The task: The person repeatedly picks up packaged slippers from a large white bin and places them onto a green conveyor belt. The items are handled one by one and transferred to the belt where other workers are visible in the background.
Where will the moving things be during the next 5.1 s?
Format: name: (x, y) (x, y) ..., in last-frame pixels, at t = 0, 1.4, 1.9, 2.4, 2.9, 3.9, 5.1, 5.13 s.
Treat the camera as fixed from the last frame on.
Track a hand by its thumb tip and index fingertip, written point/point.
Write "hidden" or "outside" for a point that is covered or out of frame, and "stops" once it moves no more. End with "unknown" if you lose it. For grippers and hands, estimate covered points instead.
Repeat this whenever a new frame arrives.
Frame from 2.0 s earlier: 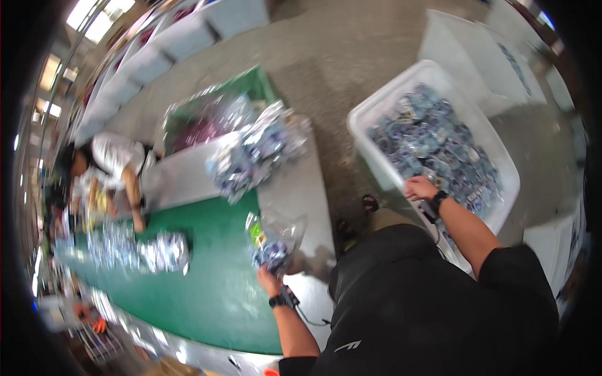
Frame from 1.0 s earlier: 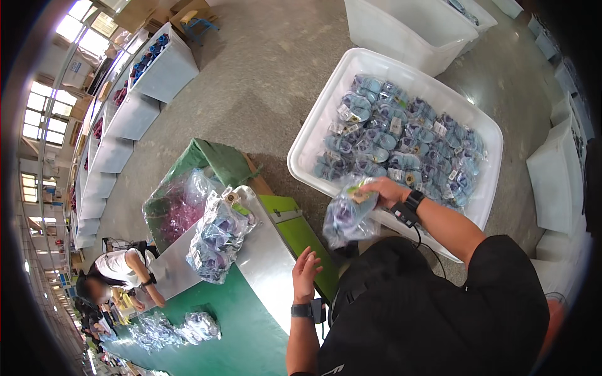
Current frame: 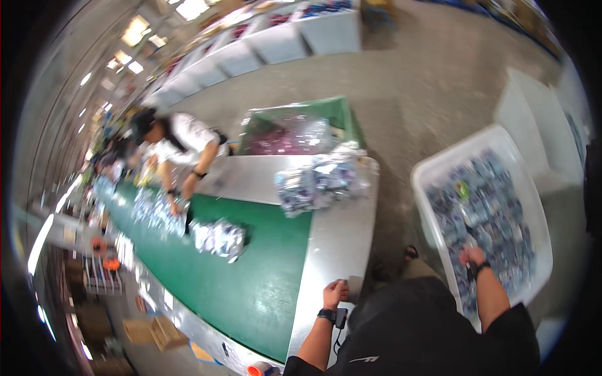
bagged pair of blue slippers: (229, 241) (229, 241) (235, 243) (265, 268) (266, 257) (426, 253) hidden hidden
left hand: (342, 281)/(344, 283) (266, 248)/(263, 247) (269, 254)/(252, 247) (269, 279)/(278, 271) (256, 270)/(268, 261) (380, 249)/(389, 249) (339, 278)/(342, 278) (340, 277)/(343, 277)
right hand: (465, 244)/(463, 253) (471, 244)/(471, 244) (471, 246)/(471, 248) (463, 244)/(463, 247) (458, 241)/(457, 244) (445, 244)/(440, 241) (461, 250)/(458, 255) (463, 249)/(460, 255)

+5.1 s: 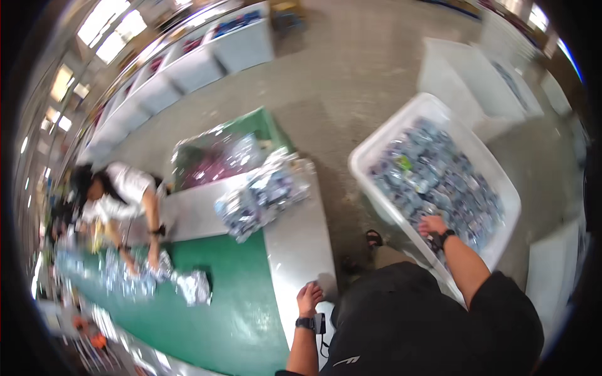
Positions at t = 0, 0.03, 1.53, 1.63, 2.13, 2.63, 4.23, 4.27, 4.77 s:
bagged pair of blue slippers: (193, 287) (193, 287) (219, 286) (226, 290) (249, 295) (282, 263) (440, 200) (440, 200) hidden
left hand: (312, 284)/(315, 284) (312, 283)/(315, 283) (244, 290)/(224, 293) (242, 294)/(229, 298) (242, 303)/(245, 300) (283, 276)/(283, 267) (324, 293)/(320, 292) (324, 293)/(320, 291) (301, 289)/(297, 288)
right hand: (422, 217)/(421, 223) (423, 216)/(422, 222) (424, 208)/(425, 209) (423, 209)/(424, 210) (412, 209)/(412, 211) (344, 246)/(337, 234) (425, 202)/(429, 197) (424, 207)/(428, 203) (438, 221)/(439, 223)

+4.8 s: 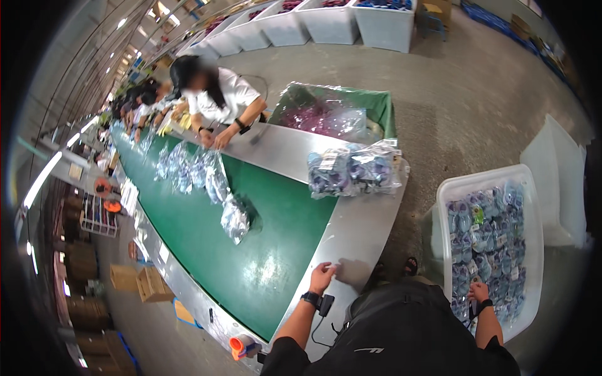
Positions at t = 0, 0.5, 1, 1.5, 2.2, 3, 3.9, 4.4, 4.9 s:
bagged pair of blue slippers: (235, 219) (240, 217) (254, 230) (275, 242) (382, 258) (506, 201) hidden hidden hidden
bagged pair of blue slippers: (216, 177) (216, 177) (216, 177) (216, 177) (216, 177) (216, 177) (216, 177) (216, 177) (240, 198)
left hand: (334, 267)/(331, 264) (252, 232)/(240, 229) (278, 241)/(261, 239) (261, 246)/(270, 241) (377, 244)/(393, 247) (365, 266)/(365, 266) (339, 269)/(337, 266) (278, 230)/(276, 229) (236, 203)/(227, 206)
right hand: (472, 285)/(471, 286) (476, 284)/(477, 282) (465, 278)/(467, 274) (460, 275)/(461, 272) (406, 284)/(408, 248) (504, 221)/(511, 207) (469, 278)/(470, 277) stops

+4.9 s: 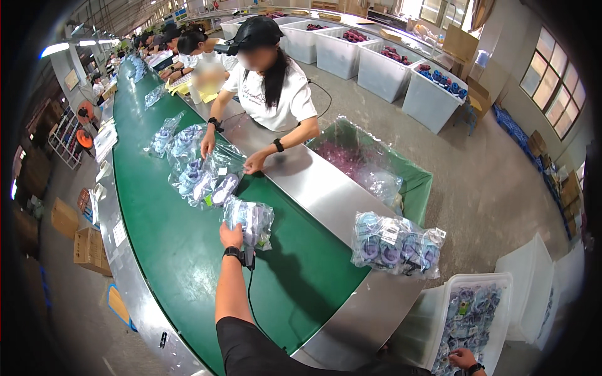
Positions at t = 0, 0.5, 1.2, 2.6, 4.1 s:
bagged pair of blue slippers: (248, 222) (271, 238) (330, 291) (498, 308) hidden
left hand: (239, 224)/(224, 221) (270, 253)/(255, 250) (312, 297)/(289, 279) (376, 346)/(370, 340) (336, 333)/(338, 336)
right hand: (451, 356)/(452, 354) (447, 356)/(448, 351) (436, 351)/(437, 346) (479, 322)/(489, 307) (438, 346)/(437, 346)

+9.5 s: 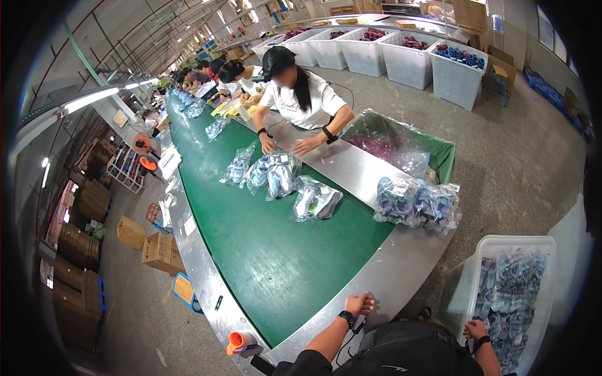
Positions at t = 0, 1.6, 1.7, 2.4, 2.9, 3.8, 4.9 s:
bagged pair of blue slippers: (317, 200) (317, 200) (317, 200) (317, 200) (317, 200) (317, 200) (379, 213)
left hand: (368, 293)/(371, 298) (368, 293)/(371, 298) (368, 292)/(371, 298) (368, 293)/(372, 298) (368, 293)/(372, 299) (362, 264)/(363, 267) (343, 289)/(337, 279)

